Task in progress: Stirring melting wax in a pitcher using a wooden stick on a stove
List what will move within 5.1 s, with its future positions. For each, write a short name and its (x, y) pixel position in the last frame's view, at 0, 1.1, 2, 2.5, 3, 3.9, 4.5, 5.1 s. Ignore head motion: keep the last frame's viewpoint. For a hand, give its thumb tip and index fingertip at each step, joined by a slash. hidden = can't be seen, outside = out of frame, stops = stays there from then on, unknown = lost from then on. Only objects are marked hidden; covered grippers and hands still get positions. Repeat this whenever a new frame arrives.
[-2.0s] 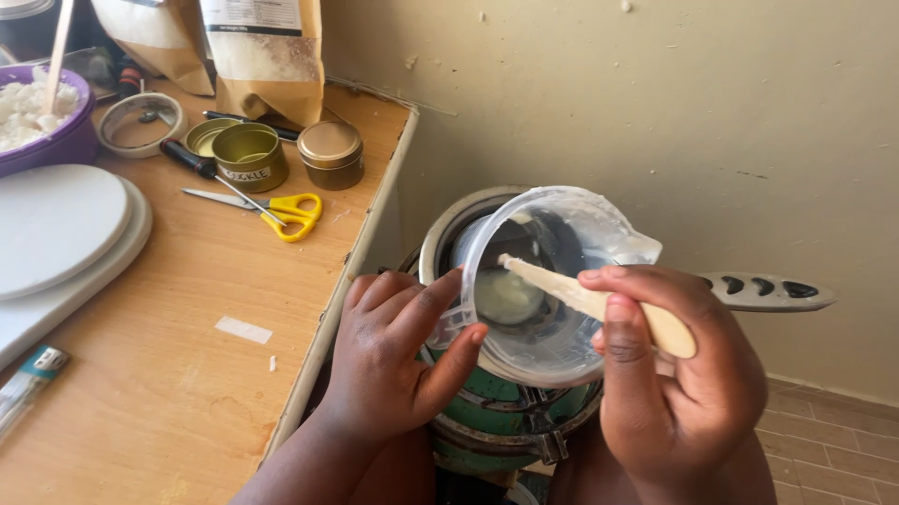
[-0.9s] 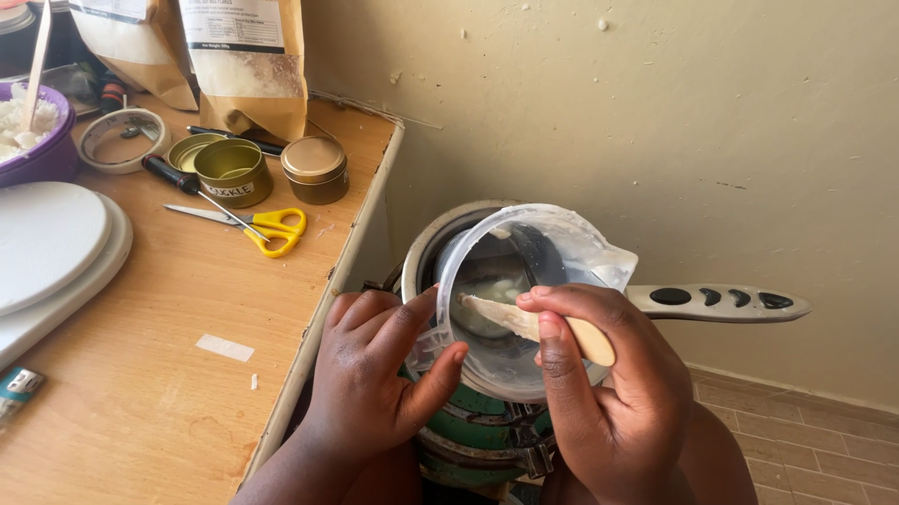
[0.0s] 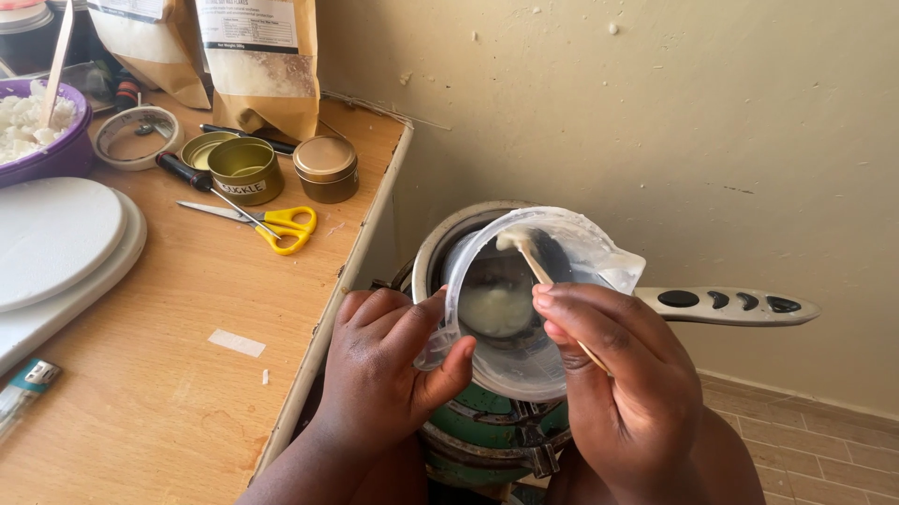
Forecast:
clear plastic pitcher: (537, 303) (538, 303) (537, 301) (537, 302) (535, 302) (522, 283) (518, 294) (531, 303)
wax-coated wooden stirring stick: (560, 302) (564, 298) (564, 299) (540, 346) (551, 308) (499, 334) (547, 336) (564, 362)
left hand: (474, 339)/(449, 306) (475, 339)/(450, 301) (472, 337)/(450, 303) (470, 336)/(448, 301) (470, 336)/(448, 301) (448, 316)/(433, 294) (449, 322)/(428, 297) (455, 328)/(437, 308)
right hand: (560, 324)/(547, 298) (570, 308)/(557, 294) (577, 315)/(557, 292) (559, 343)/(531, 320) (564, 320)/(545, 300) (502, 341)/(479, 316) (586, 322)/(603, 287) (603, 356)/(620, 334)

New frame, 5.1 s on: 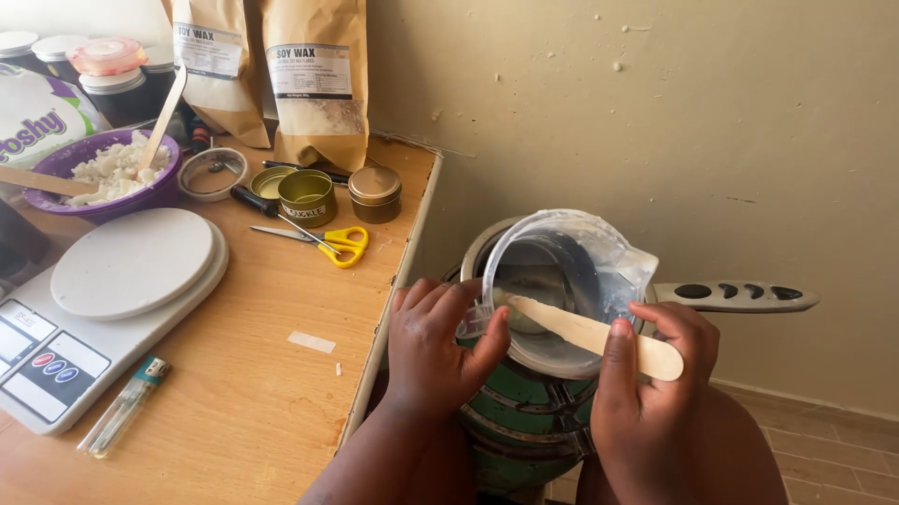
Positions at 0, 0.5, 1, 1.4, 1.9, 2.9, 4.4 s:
clear plastic pitcher: (563, 289) (574, 291) (574, 294) (573, 295) (574, 293) (573, 293) (542, 277)
wax-coated wooden stirring stick: (594, 335) (594, 339) (616, 333) (614, 342) (578, 344) (627, 315) (586, 306)
left hand: (502, 312)/(485, 298) (518, 318)/(496, 294) (516, 320)/(497, 293) (517, 321)/(493, 295) (516, 317)/(496, 294) (512, 313)/(492, 289) (489, 289)/(477, 296)
right hand: (626, 328)/(639, 310) (621, 334)/(628, 314) (646, 325)/(656, 326) (630, 338)/(636, 328) (593, 346)/(587, 334) (645, 327)/(646, 314) (608, 307)/(616, 264)

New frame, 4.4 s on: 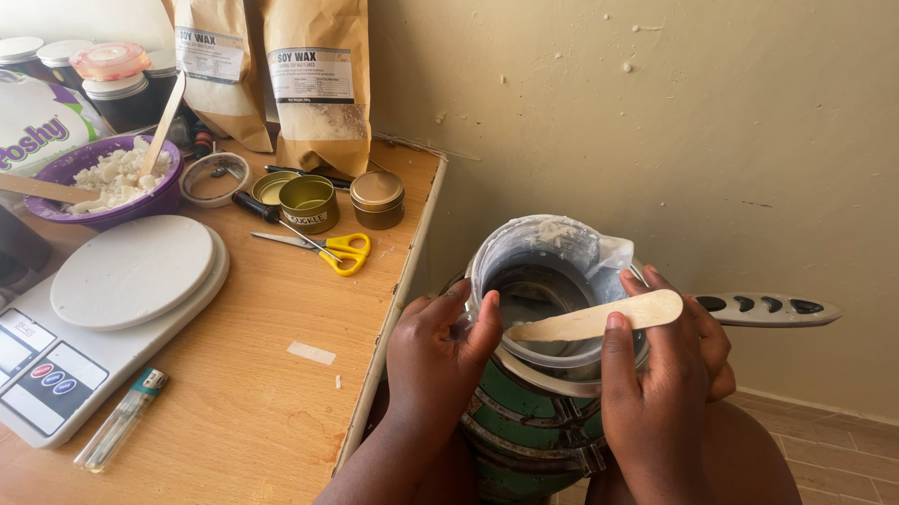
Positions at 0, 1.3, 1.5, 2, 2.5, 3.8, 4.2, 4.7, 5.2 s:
clear plastic pitcher: (549, 290) (563, 299) (563, 302) (559, 298) (563, 299) stops
wax-coated wooden stirring stick: (596, 321) (616, 323) (638, 304) (629, 235) (619, 215) (610, 214) (612, 236) (599, 218) (536, 217)
left hand: (494, 303)/(481, 309) (510, 313)/(479, 340) (514, 319)/(496, 314) (510, 310)/(484, 324) (505, 312)/(480, 330) (499, 312)/(475, 337) (501, 312)/(478, 333) (498, 316)/(479, 343) (493, 314)/(477, 345)
right hand: (619, 324)/(627, 278) (646, 321)/(669, 281) (663, 287)/(656, 260) (648, 197)/(646, 182) (643, 181)/(638, 178) (625, 180)/(622, 187) (628, 198)/(623, 205) (613, 184)/(605, 186) (538, 183)/(530, 191)

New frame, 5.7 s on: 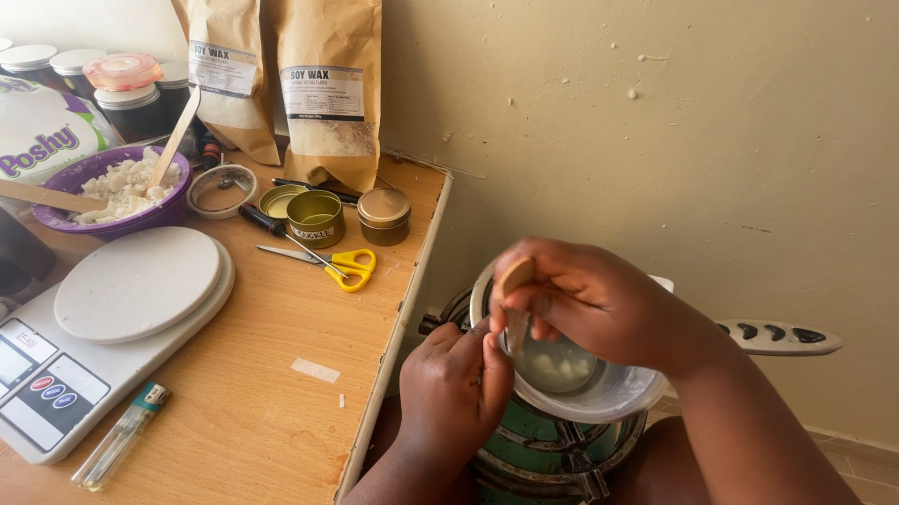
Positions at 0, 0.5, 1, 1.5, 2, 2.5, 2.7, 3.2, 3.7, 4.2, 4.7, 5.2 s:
wax-coated wooden stirring stick: (517, 309) (627, 251) (623, 240) (680, 200) (742, 208) (619, 258) (629, 247) (722, 202) (743, 236) (769, 278) (753, 239) (725, 223)
left hand: (487, 340)/(495, 357) (493, 343)/(502, 340) (501, 341)/(498, 368) (504, 340)/(492, 375) (504, 342)/(495, 370) (505, 343)/(499, 368) (513, 346)/(498, 372) (515, 344)/(496, 369) (509, 343)/(497, 364) (506, 339)/(485, 374) (506, 339)/(496, 369) (508, 340)/(499, 364)
right hand: (512, 293)/(504, 309) (640, 188)/(638, 219) (627, 191)/(633, 205) (709, 147)/(710, 160) (871, 132)/(837, 150) (646, 220)/(626, 231) (658, 205)/(641, 215) (771, 150)/(764, 164) unknown

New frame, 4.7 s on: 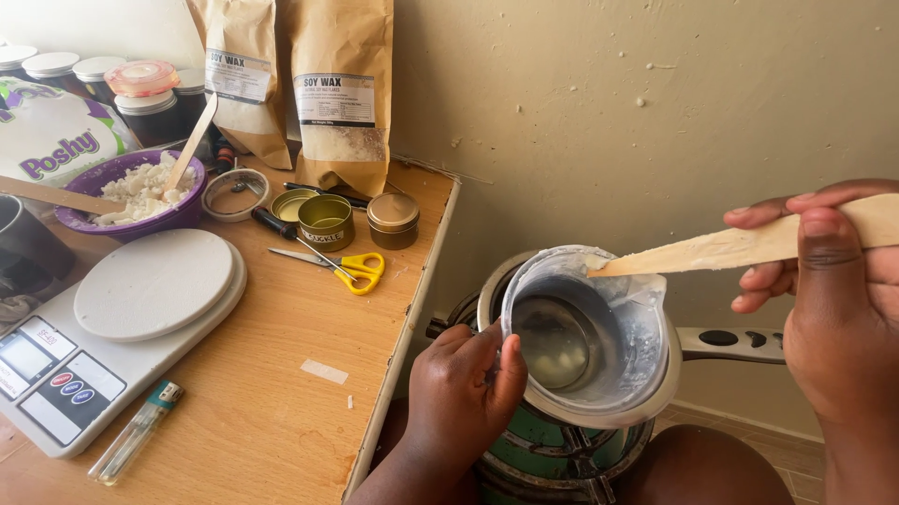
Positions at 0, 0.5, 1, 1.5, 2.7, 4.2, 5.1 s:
wax-coated wooden stirring stick: (759, 244) (731, 228) (689, 223) (649, 266) (672, 300) (613, 331) (630, 315)
left hand: (513, 341)/(503, 370) (515, 342)/(506, 366) (513, 342)/(498, 373) (511, 344)/(516, 337) (514, 348)/(519, 346) (522, 352)/(514, 331) (522, 353)/(515, 330)
right hand: (828, 203)/(801, 210) (794, 189)/(773, 193) (720, 182)/(709, 194) (696, 240)/(674, 240) (751, 263)/(724, 269) (645, 330)/(617, 320) (661, 321)/(623, 309)

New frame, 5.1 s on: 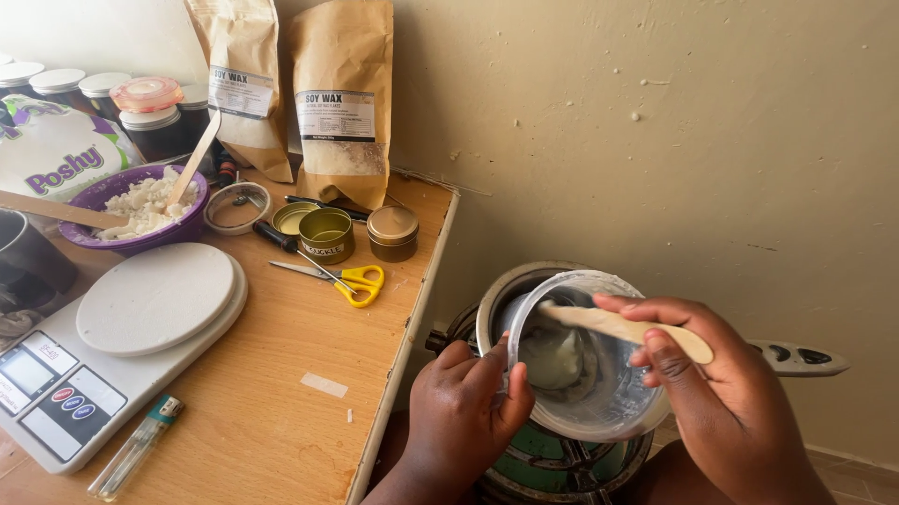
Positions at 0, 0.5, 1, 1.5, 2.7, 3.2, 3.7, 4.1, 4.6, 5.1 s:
wax-coated wooden stirring stick: (627, 330) (629, 328) (630, 327) (607, 354) (630, 338) (640, 335) (637, 321) (594, 331) (624, 352) (638, 333)
right hand: (657, 336)/(619, 324) (651, 343)/(623, 336) (647, 341)/(617, 326) (622, 339)/(593, 345) (646, 338)/(614, 333) (663, 343)/(636, 330) (665, 332)/(629, 318) (643, 357)/(600, 343) (638, 334)/(613, 338) (670, 326)/(654, 323)

